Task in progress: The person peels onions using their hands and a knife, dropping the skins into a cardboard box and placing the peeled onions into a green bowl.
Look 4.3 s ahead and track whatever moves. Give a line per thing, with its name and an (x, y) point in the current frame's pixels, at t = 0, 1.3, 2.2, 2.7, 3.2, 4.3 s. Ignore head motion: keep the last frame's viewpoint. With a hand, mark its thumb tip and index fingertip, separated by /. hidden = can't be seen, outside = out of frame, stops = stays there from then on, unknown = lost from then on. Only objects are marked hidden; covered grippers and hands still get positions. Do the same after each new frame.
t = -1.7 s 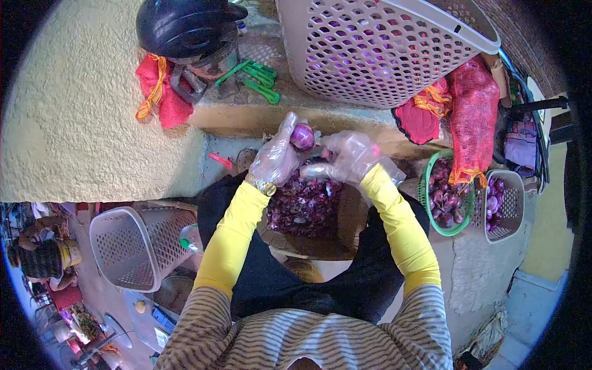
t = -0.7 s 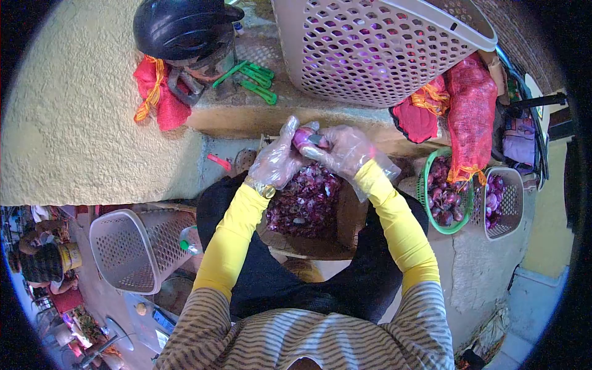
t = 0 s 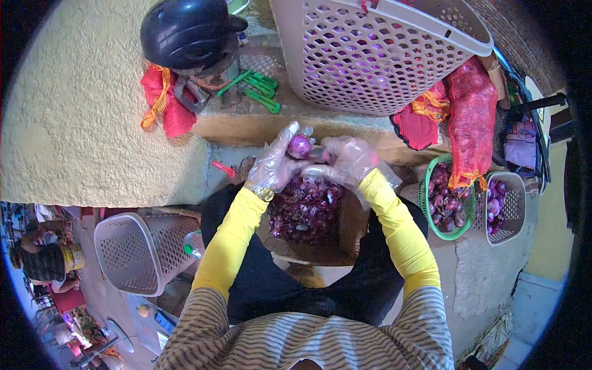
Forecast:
small knife with pink handle: (324, 154) (330, 141) (327, 145) (327, 148) stops
left hand: (286, 124)/(305, 127) (295, 121)/(312, 133) (301, 122)/(317, 137) (300, 123)/(315, 137) (300, 123)/(319, 138) (296, 119)/(320, 134)
right hand: (306, 175)/(327, 159) (310, 167)/(334, 149) (308, 166)/(326, 150) (310, 165)/(327, 155) (309, 159)/(334, 162) (305, 157)/(321, 148)

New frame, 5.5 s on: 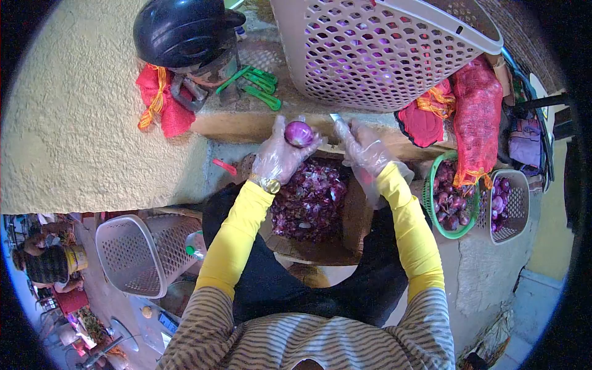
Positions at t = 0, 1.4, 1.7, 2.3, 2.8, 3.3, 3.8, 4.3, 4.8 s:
red onion: (299, 134) (310, 138) (309, 137) (311, 138) (311, 135) (309, 139) (311, 136) (308, 136) (312, 139)
small knife with pink handle: (342, 128) (329, 139) (327, 141) (333, 135) (329, 140) (329, 140) (330, 138) (324, 156) (336, 136)
left hand: (278, 115)/(299, 117) (298, 121)/(319, 127) (295, 115)/(320, 123) (299, 115)/(322, 120) (298, 116)/(320, 117) (299, 116)/(321, 122) (297, 117)/(321, 120) (293, 115)/(315, 120) (299, 116)/(326, 126)
right hand: (337, 125)/(340, 134) (312, 159)/(322, 133) (313, 152)/(329, 150) (314, 154)/(340, 144) (312, 150)/(331, 151) (311, 161)/(334, 145) (314, 149)/(335, 145) (310, 167)/(330, 159) (317, 156)/(341, 143)

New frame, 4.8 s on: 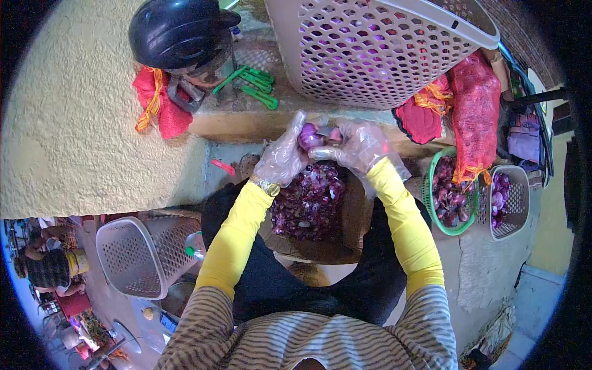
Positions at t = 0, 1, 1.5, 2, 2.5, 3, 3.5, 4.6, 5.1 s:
red onion: (309, 138) (307, 136) (309, 139) (307, 146) (308, 151) (305, 144) (307, 144) (299, 139) (305, 143)
small knife with pink handle: (333, 134) (323, 152) (327, 138) (329, 140) (325, 145) (321, 154) (326, 141) (322, 145) (324, 140)
left hand: (296, 115)/(323, 125) (299, 114)/(320, 123) (301, 117)/(320, 125) (304, 120)/(321, 131) (313, 124)/(326, 133) (305, 121)/(319, 136) (300, 117)/(317, 133) (283, 114)/(311, 123) (294, 115)/(318, 128)
right hand: (314, 155)/(338, 141) (307, 163)/(327, 153) (308, 157)/(333, 141) (310, 155)/(331, 142) (308, 163)/(331, 150) (307, 168)/(330, 159) (308, 160)/(331, 143) (305, 168)/(323, 150) (306, 160)/(315, 128)

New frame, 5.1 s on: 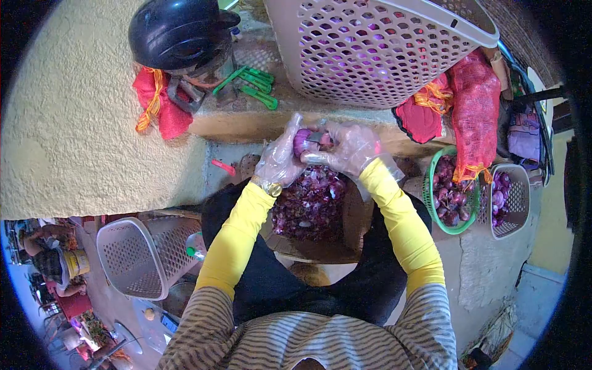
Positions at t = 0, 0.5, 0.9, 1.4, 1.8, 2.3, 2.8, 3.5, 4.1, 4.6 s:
red onion: (305, 142) (303, 141) (296, 138) (284, 130) (280, 129) (273, 118) (276, 113) (307, 132) stops
small knife with pink handle: (324, 140) (321, 142) (317, 155) (314, 172) (314, 172) (331, 157) (335, 134) (334, 128) (336, 126) (333, 131)
left hand: (294, 115)/(318, 127) (289, 115)/(314, 126) (284, 115)/(307, 120) (265, 109)/(285, 112) (260, 112)/(292, 112) (249, 110)/(279, 109) (252, 105)/(281, 103) (292, 105)/(318, 112) (299, 106)/(318, 114) (299, 106)/(317, 120)
right hand: (306, 160)/(315, 128) (303, 154)/(316, 135) (301, 168)/(323, 158) (302, 190)/(322, 175) (308, 187)/(315, 177) (327, 159)/(329, 155) (333, 141)/(337, 140) (320, 138)/(332, 135) (323, 134)/(338, 128) (316, 146)/(337, 135)

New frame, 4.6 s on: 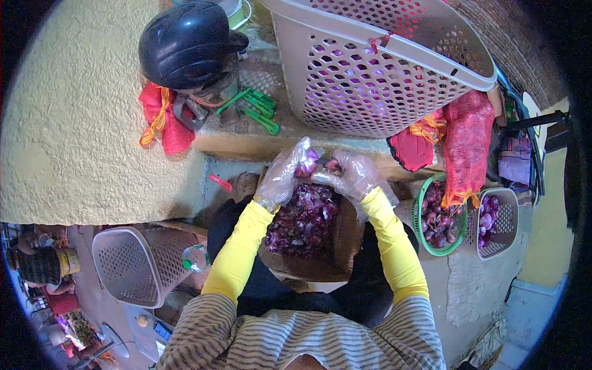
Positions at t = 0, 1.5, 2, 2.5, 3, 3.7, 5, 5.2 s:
red onion: (306, 164) (311, 166) (308, 165) (309, 165) (310, 170) (308, 177) (308, 171) (308, 172)
left hand: (302, 140)/(317, 153) (307, 141)/(322, 151) (302, 145)/(314, 154) (306, 142)/(318, 151) (305, 145)/(317, 155) (313, 154)/(321, 166) (303, 148)/(317, 160) (312, 152)/(318, 161)
right hand: (315, 178)/(335, 168) (314, 184)/(330, 181) (314, 178)/(335, 174) (315, 175)/(331, 176) (316, 184)/(336, 172) (314, 195)/(333, 180) (313, 188)/(335, 172) (314, 190)/(334, 173)

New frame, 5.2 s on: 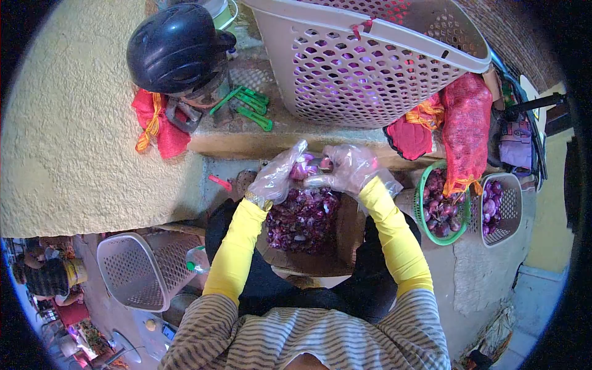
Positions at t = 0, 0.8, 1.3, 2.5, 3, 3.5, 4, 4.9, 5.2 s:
red onion: (302, 166) (302, 166) (301, 166) (304, 166) (304, 167) (304, 166) (293, 154) (283, 151) (285, 157)
small knife with pink handle: (325, 163) (323, 164) (323, 167) (326, 163) (324, 166) (324, 175) (313, 178) (316, 173) (322, 178)
left hand: (304, 147)/(312, 155) (299, 142)/(311, 159) (297, 143)/(309, 161) (295, 143)/(311, 154) (300, 146)/(313, 161) (300, 143)/(316, 156) (281, 132)/(300, 138) (262, 131)/(290, 127) (260, 126)/(294, 132)
right hand: (308, 184)/(330, 166) (307, 181)/(327, 167) (311, 178)/(326, 171) (312, 179)/(332, 163) (309, 181)/(326, 168) (306, 185)/(323, 179) (304, 191)/(313, 174) (307, 188)/(319, 173) (310, 199)/(322, 177)

